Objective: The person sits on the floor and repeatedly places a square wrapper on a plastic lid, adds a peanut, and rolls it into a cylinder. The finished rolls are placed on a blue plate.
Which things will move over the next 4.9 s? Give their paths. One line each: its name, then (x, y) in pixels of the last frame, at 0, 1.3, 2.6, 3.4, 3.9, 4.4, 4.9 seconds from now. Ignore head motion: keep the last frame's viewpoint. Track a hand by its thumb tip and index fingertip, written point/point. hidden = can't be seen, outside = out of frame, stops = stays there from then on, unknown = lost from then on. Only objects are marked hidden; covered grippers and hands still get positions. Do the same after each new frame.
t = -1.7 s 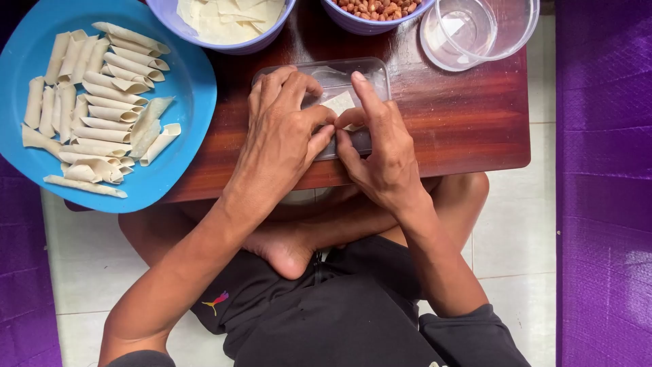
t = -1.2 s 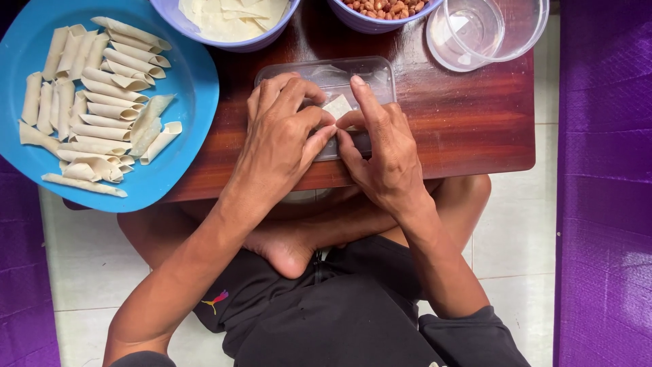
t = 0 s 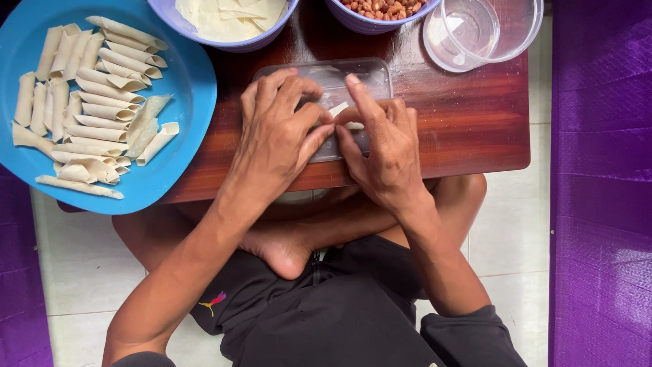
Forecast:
pale square wrapper rolled into a tube: (340, 112) (340, 116) (340, 122) (336, 131) (331, 133) (336, 130) (268, 139)
left hand: (331, 129)/(323, 124) (334, 125)/(327, 121) (330, 143)/(322, 133) (326, 150)/(332, 145) (331, 161)/(329, 155) (338, 147)/(344, 143) (255, 150)/(258, 135)
right hand: (342, 124)/(351, 77) (344, 126)/(354, 80) (336, 149)/(383, 87) (336, 150)/(369, 87) (337, 152)/(365, 86) (380, 135)/(396, 96) (273, 146)/(272, 134)

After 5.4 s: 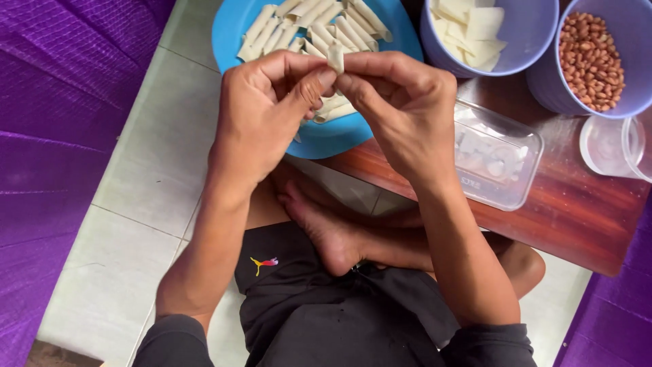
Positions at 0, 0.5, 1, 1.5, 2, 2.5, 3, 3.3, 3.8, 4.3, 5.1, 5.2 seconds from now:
pale square wrapper rolled into a tube: (336, 58) (301, 40) (298, 76) (293, 82) (291, 82) (287, 81) (287, 79) (287, 78) (350, 81) (442, 171) (483, 180) (485, 183)
left hand: (331, 80)/(332, 73) (302, 69)/outside (285, 82)/(290, 71) (276, 82)/(285, 75) (279, 84)/(280, 78) (273, 75)/(279, 70) (267, 67)/(273, 57) (267, 68)/(272, 58) (256, 71)/(267, 54) (418, 150)/(429, 130) (479, 192)/(466, 185) (483, 191)/(471, 190)
right hand: (344, 85)/(345, 67) (311, 72)/(310, 22) (307, 89)/(300, 20) (301, 95)/(287, 24) (309, 92)/(284, 15) (303, 87)/(288, 17) (295, 90)/(281, 20) (300, 93)/(278, 17) (320, 83)/outside (457, 184)/(465, 106) (476, 196)/(540, 167) (482, 197)/(549, 169)

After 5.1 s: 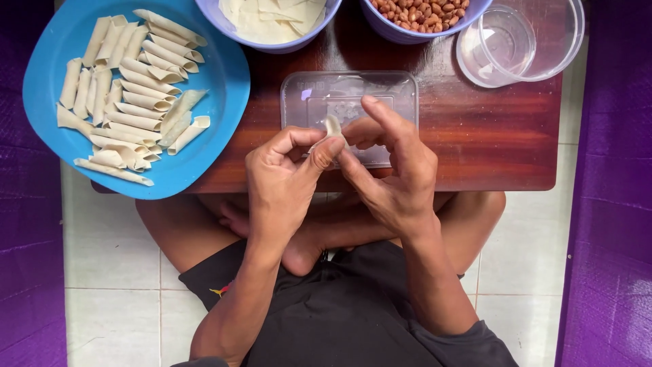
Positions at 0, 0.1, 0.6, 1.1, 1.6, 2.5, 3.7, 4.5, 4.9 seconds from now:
pale square wrapper rolled into a tube: (334, 133) (335, 134) (344, 161) (341, 159) (337, 168) (338, 171) (347, 158) (347, 155) (344, 154)
left hand: (338, 145)/(331, 142) (337, 143)/(335, 145) (344, 153)/(353, 140) (340, 156)/(343, 133) (338, 152)/(341, 143) (336, 154)/(337, 157) (340, 164)/(342, 138) (340, 162)/(345, 149) (339, 158)/(343, 146)
right hand: (336, 151)/(365, 99) (342, 149)/(374, 98) (353, 156)/(372, 92) (345, 157)/(359, 100) (345, 154)/(361, 119) (344, 159)/(385, 97) (352, 156)/(376, 84) (350, 161)/(367, 101) (348, 160)/(368, 98)

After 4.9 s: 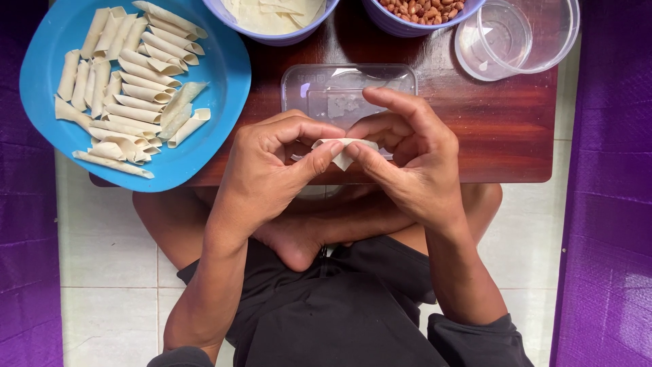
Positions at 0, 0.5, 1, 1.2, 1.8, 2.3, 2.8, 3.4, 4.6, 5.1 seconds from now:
pale square wrapper rolled into a tube: (344, 148) (347, 144) (346, 140) (348, 139) (341, 143) (338, 141) (351, 149) (387, 108) (430, 87) (420, 99)
left hand: (339, 152)/(344, 140) (338, 150)/(338, 137) (337, 155)/(339, 132) (336, 157)/(327, 112) (339, 161)/(323, 106) (344, 157)/(344, 114) (343, 142)/(359, 146) (381, 122)/(383, 108) (421, 95)/(423, 92) (413, 106)/(413, 104)
right hand: (349, 154)/(369, 91) (348, 154)/(364, 95) (348, 149)/(365, 92) (348, 152)/(381, 94) (359, 157)/(384, 100) (354, 153)/(386, 99) (362, 157)/(398, 141) (473, 96)/(520, 61) (432, 104)/(438, 98) (414, 115)/(418, 120)

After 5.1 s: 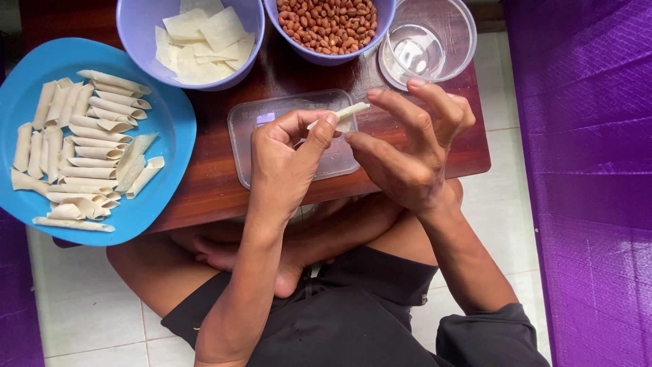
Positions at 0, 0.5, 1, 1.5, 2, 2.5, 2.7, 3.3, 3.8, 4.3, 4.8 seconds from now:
pale square wrapper rolled into a tube: (341, 115) (345, 124) (333, 138) (339, 150) (329, 150) (261, 165) (163, 193) (17, 186) (57, 186) stops
left hand: (334, 123)/(339, 121) (337, 131)/(344, 128) (337, 146)/(342, 132) (335, 167)/(342, 140) (327, 162)/(329, 143) (261, 179)/(256, 163) (182, 196)/(177, 184) (46, 184)/(36, 164) (67, 182)/(78, 172) (67, 180)/(74, 171) (52, 175)/(59, 169)
right hand: (342, 130)/(345, 134) (339, 129)/(346, 130) (337, 138)/(346, 130) (345, 160)/(355, 95) (348, 159)/(349, 98) (287, 166)/(283, 112) (209, 181)/(184, 128) (64, 175)/(20, 139) (91, 178)/(30, 146) (93, 173)/(23, 141) (81, 169)/(24, 143)

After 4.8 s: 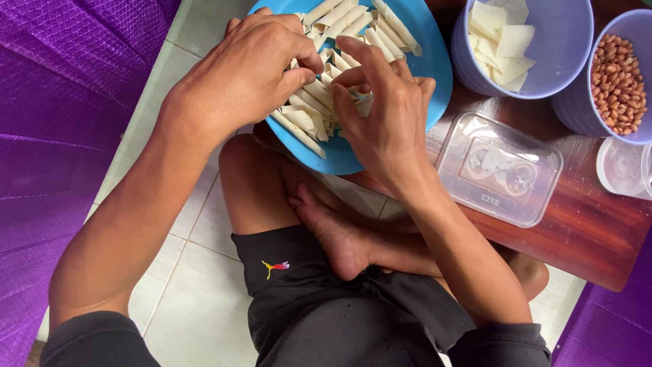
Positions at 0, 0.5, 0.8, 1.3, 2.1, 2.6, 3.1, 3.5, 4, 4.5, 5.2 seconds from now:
flat pale square wrapper: hidden hidden hidden hidden (510, 193) (490, 185) (498, 179) (507, 182) stops
left hand: (304, 74)/(310, 71) (330, 63)/(329, 61) (437, 79)/(436, 79) (488, 64)/(493, 45) (509, 191)/(520, 163) (488, 180)/(490, 174) (499, 175)/(492, 155) (511, 171)/(494, 160) (503, 172)/(485, 163) (498, 171)/(492, 163) (334, 93)/(348, 82)
right hand: (338, 90)/(337, 42) (435, 103)/(451, 70) (573, 113)/(551, 121) (564, 139)/(598, 117) (530, 198)/(582, 170) (496, 197)/(537, 164) (512, 187)/(555, 158) (538, 190)/(562, 171) (538, 198)/(552, 182) (537, 188)/(548, 172) (382, 102)/(370, 76)

